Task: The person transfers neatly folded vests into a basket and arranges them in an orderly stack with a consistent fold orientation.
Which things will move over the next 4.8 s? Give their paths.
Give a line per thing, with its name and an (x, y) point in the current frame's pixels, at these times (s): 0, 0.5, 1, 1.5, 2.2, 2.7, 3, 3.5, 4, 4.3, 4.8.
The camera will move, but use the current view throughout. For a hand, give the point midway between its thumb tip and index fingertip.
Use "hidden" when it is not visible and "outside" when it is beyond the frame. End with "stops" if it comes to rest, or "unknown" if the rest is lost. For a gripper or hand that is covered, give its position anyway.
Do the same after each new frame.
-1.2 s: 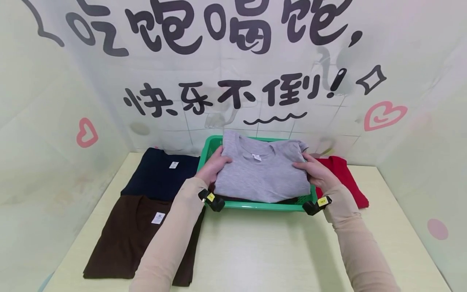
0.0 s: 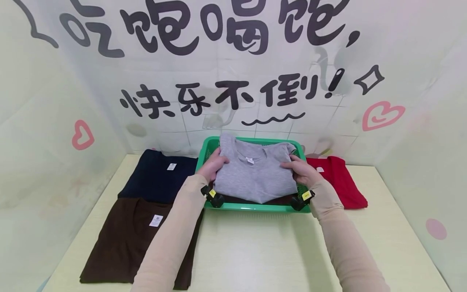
folded gray vest: (255, 171) (254, 172) (252, 175) (251, 178) stops
left hand: (221, 154) (219, 156) (219, 160) (220, 160) (219, 164) (220, 165) (220, 165) (217, 165) stops
right hand: (275, 159) (269, 161) (267, 164) (265, 165) (265, 165) (263, 166) (264, 166) (266, 168) (268, 168) (272, 169) (273, 167)

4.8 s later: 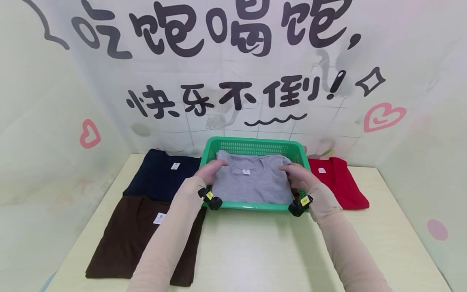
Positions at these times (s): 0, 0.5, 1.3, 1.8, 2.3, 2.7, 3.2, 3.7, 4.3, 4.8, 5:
left hand: (218, 163) (217, 162) (199, 175) (165, 198) (133, 215) (120, 219) (116, 221) (119, 221) (118, 224) (115, 221) (114, 219)
right hand: (276, 166) (275, 165) (232, 202) (210, 223) (200, 230) (194, 234) (188, 232) (188, 230) (183, 229) stops

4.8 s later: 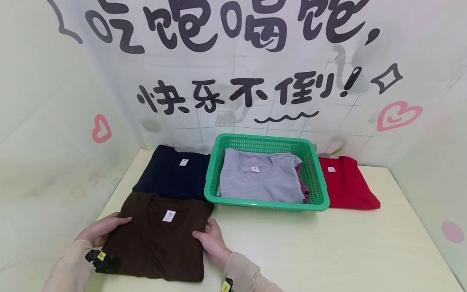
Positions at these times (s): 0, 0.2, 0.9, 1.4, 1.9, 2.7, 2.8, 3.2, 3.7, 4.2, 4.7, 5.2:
folded brown vest: (158, 236) (157, 236) (154, 237) (149, 235) (144, 236) (174, 211) (182, 207) (202, 198) (220, 189) (241, 181) (254, 174) (265, 168)
left hand: (125, 216) (124, 215) (123, 211) (119, 204) (113, 199) (136, 176) (141, 174) (158, 166) (174, 161) (193, 155) (206, 150) (218, 147)
right hand: (191, 226) (190, 226) (188, 226) (187, 223) (187, 222) (216, 196) (222, 192) (242, 185) (259, 179) (275, 171) (285, 164) (293, 160)

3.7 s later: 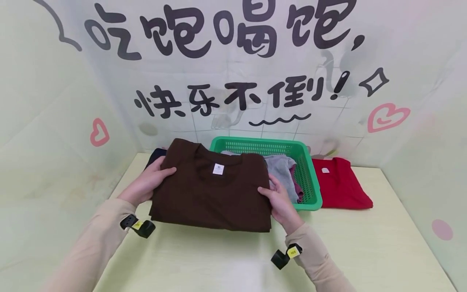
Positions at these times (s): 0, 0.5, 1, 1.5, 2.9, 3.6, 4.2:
folded brown vest: (212, 187) (231, 180) (244, 175) (255, 170) stops
left hand: (171, 163) (189, 157) (202, 152) (213, 149) (219, 152) stops
right hand: (253, 180) (269, 172) (278, 165) (286, 161) (284, 160) (283, 163) (283, 163)

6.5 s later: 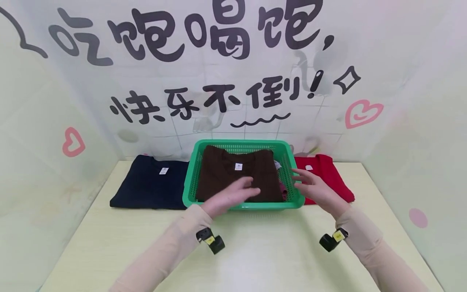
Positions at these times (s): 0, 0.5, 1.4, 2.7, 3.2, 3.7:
folded red vest: (324, 175) (324, 175) (324, 175) (318, 179) (319, 185) (322, 201)
left hand: (249, 184) (281, 217) (308, 206) unknown
right hand: (287, 178) (308, 192) (333, 194) (329, 178) (331, 184) unknown

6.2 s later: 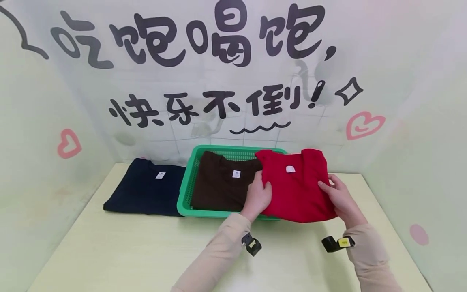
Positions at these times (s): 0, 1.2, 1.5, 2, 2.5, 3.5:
folded red vest: (296, 186) (245, 180) (243, 181) stops
left hand: (262, 177) (215, 172) (213, 173) (214, 173) (213, 174) (211, 176)
right hand: (310, 179) (259, 175) (256, 175) (257, 177) (257, 178) (259, 182)

